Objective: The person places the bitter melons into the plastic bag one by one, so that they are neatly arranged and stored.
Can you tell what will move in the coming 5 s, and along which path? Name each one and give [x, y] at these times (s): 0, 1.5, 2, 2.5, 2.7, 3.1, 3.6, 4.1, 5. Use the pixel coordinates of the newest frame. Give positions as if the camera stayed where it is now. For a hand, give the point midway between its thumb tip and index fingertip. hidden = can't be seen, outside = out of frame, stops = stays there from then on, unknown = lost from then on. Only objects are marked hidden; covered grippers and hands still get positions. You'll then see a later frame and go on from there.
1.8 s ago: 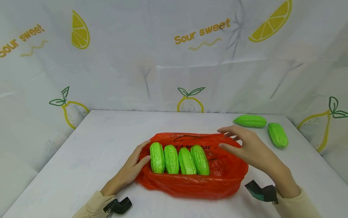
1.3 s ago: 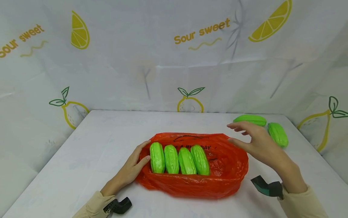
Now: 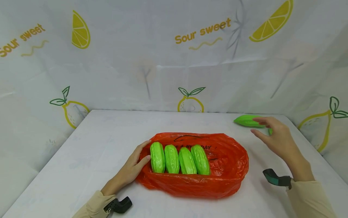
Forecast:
green bitter melon: [271, 131] [271, 131] [271, 131] [278, 133] [279, 134] [281, 136] [279, 139] [276, 138] [272, 139]
right hand: [259, 127] [279, 133] [281, 134] [283, 137] [285, 137] [290, 138] [291, 142] [283, 140] [277, 140]

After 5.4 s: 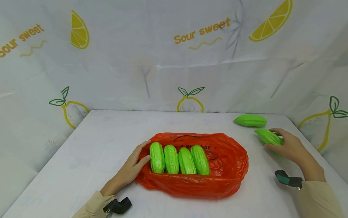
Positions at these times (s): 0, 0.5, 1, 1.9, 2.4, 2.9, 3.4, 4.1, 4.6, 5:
green bitter melon: [270, 138] [266, 136] [263, 134] [255, 131] [249, 131] [245, 132] [241, 132] [225, 140] [220, 147] [216, 153]
right hand: [273, 138] [268, 134] [265, 132] [256, 129] [251, 129] [247, 129] [244, 127] [226, 136] [219, 143] [216, 149]

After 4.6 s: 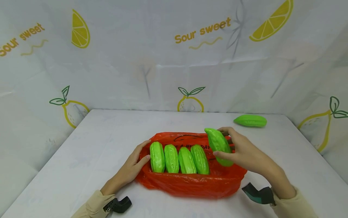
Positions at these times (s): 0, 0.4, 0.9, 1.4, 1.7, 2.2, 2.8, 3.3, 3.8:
green bitter melon: [220, 147] [216, 152] [215, 155] stops
right hand: [219, 143] [216, 148] [213, 151] [213, 152] [214, 153] [217, 153] [216, 154] [224, 145] [237, 136]

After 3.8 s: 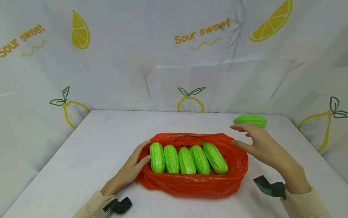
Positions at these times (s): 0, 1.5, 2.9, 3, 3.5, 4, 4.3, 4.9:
right hand: [237, 136] [246, 134] [255, 126] stops

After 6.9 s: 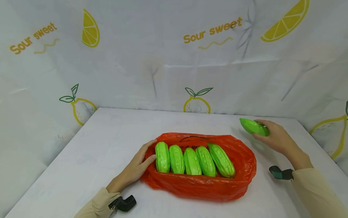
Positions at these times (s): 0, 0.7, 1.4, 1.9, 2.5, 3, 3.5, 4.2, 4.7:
green bitter melon: [254, 128] [255, 130] [252, 132] [248, 131] [242, 132] [234, 138] [223, 145] [211, 163] [209, 171]
right hand: [259, 129] [258, 132] [256, 134] [253, 132] [246, 134] [238, 139] [226, 147] [215, 166] [212, 175]

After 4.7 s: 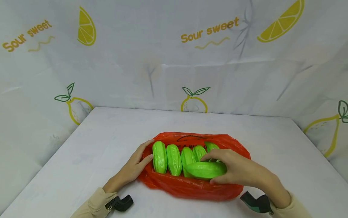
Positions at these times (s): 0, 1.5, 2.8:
green bitter melon: [206, 170] [208, 184] [209, 181]
right hand: [209, 174] [212, 185] [224, 155]

